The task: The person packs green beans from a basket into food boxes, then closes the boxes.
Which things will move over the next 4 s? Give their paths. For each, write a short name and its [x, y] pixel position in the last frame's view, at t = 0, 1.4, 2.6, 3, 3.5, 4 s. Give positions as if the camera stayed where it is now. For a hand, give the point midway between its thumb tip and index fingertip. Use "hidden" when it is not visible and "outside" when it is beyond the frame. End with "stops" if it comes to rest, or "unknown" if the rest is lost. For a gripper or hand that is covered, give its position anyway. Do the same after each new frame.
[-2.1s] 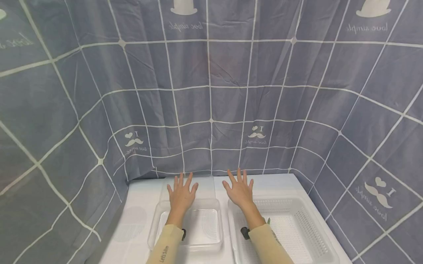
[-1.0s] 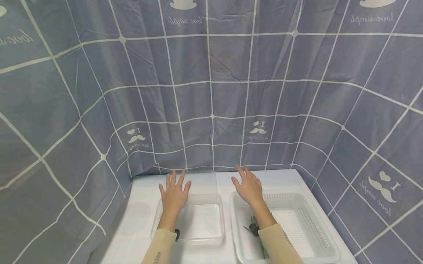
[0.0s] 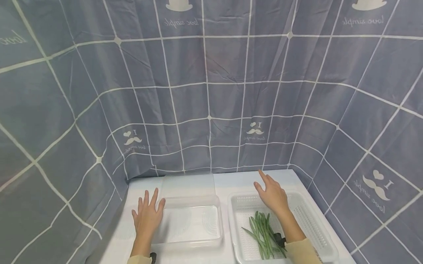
left hand: [157, 194] [150, 211] stops
right hand: [256, 177] [277, 210] [274, 229] [270, 231] stops

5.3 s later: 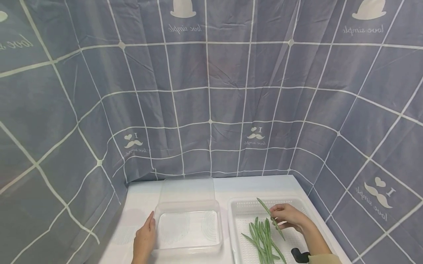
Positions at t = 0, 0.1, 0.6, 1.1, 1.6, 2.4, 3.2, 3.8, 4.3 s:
green bean: [272, 218] [268, 215] [247, 206] [233, 206] [219, 206] [200, 213] [194, 223] [194, 230] [194, 230]
right hand: [268, 217] [264, 214] [243, 206] [229, 203] [215, 205] [196, 212] [189, 222] [190, 230] [191, 231]

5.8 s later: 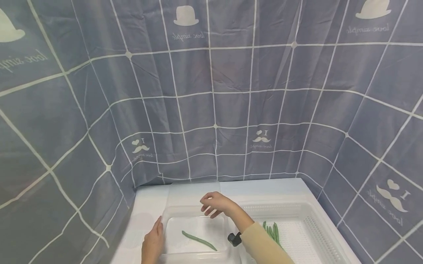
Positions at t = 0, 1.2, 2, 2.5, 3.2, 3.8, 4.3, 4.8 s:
right hand: [198, 203] [240, 186] [270, 190] [281, 205] [283, 225] [276, 237] stops

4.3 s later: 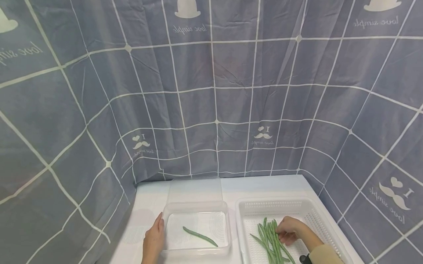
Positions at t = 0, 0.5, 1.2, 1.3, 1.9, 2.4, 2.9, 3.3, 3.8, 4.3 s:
green bean: [277, 239] [278, 238] [277, 225] [277, 224] [272, 220] [258, 214] [243, 211] [232, 210] [221, 210] [209, 214]
right hand: [275, 236] [275, 233] [271, 220] [270, 218] [264, 212] [250, 204] [234, 200] [224, 200] [213, 200] [200, 206]

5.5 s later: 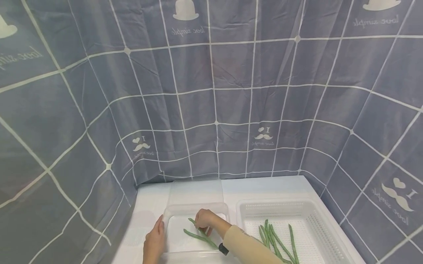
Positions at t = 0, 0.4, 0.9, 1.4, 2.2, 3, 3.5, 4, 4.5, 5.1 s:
green bean: [203, 232] [202, 237] [200, 239] stops
right hand: [194, 228] [195, 236] [195, 238] [194, 238] [194, 232] [207, 216] [228, 209] [247, 205] [260, 206] [276, 211]

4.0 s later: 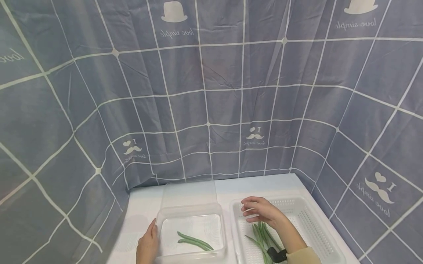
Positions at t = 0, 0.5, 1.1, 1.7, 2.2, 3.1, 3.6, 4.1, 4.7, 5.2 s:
green bean: [286, 242] [286, 242] [286, 242] [286, 242] [286, 242] [285, 244] [285, 244] [285, 243] [284, 240] [274, 229]
right hand: [240, 204] [252, 205] [269, 209] [278, 215] [283, 220] [280, 230] [279, 231] [278, 230] [276, 226] [267, 214]

